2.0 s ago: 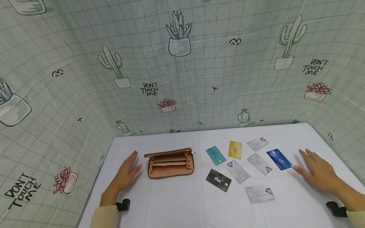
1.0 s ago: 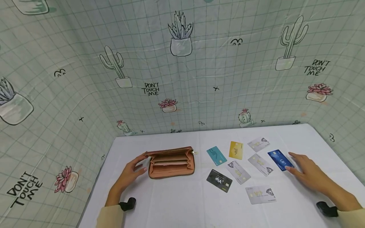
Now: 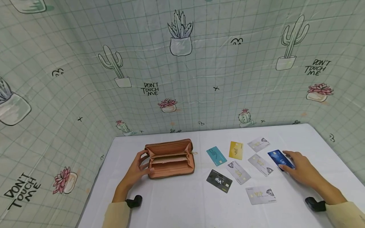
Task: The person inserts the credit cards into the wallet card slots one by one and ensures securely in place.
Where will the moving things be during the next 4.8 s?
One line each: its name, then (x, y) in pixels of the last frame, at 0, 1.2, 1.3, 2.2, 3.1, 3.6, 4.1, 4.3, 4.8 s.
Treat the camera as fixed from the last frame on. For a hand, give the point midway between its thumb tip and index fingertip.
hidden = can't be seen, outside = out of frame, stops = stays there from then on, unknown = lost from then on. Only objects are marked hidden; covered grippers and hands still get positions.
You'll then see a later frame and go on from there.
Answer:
dark blue credit card: (281, 160) (280, 159) (280, 159) (279, 159) (277, 156) (255, 158) (237, 154) (228, 152) (206, 146)
right hand: (282, 158) (280, 156) (280, 156) (281, 156) (279, 150) (257, 152) (239, 149) (231, 147) (210, 141)

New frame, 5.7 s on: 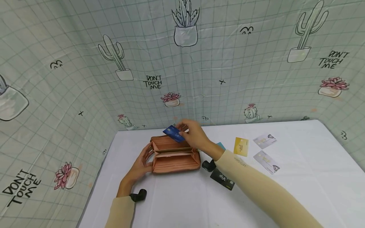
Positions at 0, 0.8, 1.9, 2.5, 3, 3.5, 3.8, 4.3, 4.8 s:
dark blue credit card: (174, 134) (166, 135) (162, 139) (162, 140) (161, 141) (160, 142) (164, 141) stops
right hand: (179, 130) (170, 132) (165, 138) (165, 139) (163, 143) (165, 149) (165, 143) (191, 143) (230, 148)

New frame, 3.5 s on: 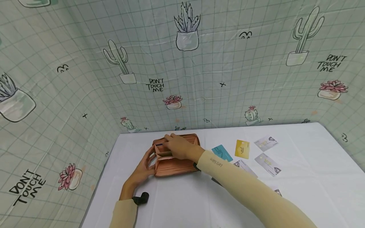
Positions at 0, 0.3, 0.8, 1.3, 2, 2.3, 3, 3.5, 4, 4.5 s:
right hand: (167, 151) (167, 145) (192, 145) (231, 150) (270, 159) (273, 161) (271, 163) (271, 163) (271, 163) (274, 156)

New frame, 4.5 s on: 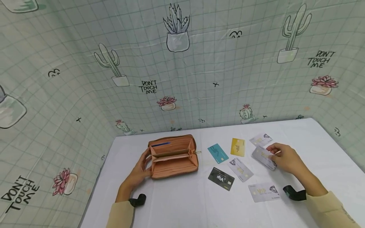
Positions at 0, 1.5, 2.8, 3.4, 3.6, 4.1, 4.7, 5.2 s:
silver VIP card: (264, 158) (207, 139) (182, 133) (182, 136) (181, 136) (180, 139) (179, 141) (179, 142)
right hand: (269, 152) (214, 136) (188, 130) (186, 132) (186, 133) (184, 137) (185, 139) (184, 140)

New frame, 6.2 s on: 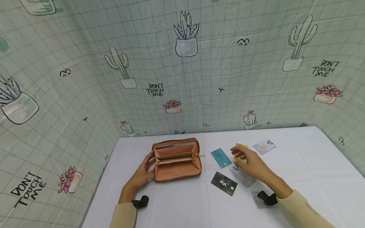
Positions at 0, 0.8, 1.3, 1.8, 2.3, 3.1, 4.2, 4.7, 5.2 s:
silver VIP card: (263, 200) (263, 200) (268, 199) (269, 199) (264, 190) (230, 157) (191, 143) (180, 141) (172, 141)
right hand: (233, 155) (258, 183) (262, 197) (262, 196) (260, 184) (232, 151) (195, 138) (185, 137) (176, 137)

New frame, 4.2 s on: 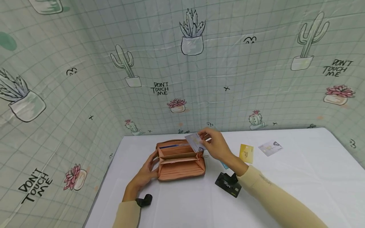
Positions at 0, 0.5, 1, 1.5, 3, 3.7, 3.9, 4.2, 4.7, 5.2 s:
silver VIP card: (196, 142) (184, 140) (176, 140) (172, 142) (168, 145) stops
right hand: (200, 138) (189, 136) (180, 136) (175, 139) (171, 143) (169, 144) (170, 143) (170, 144) (170, 146) (167, 145)

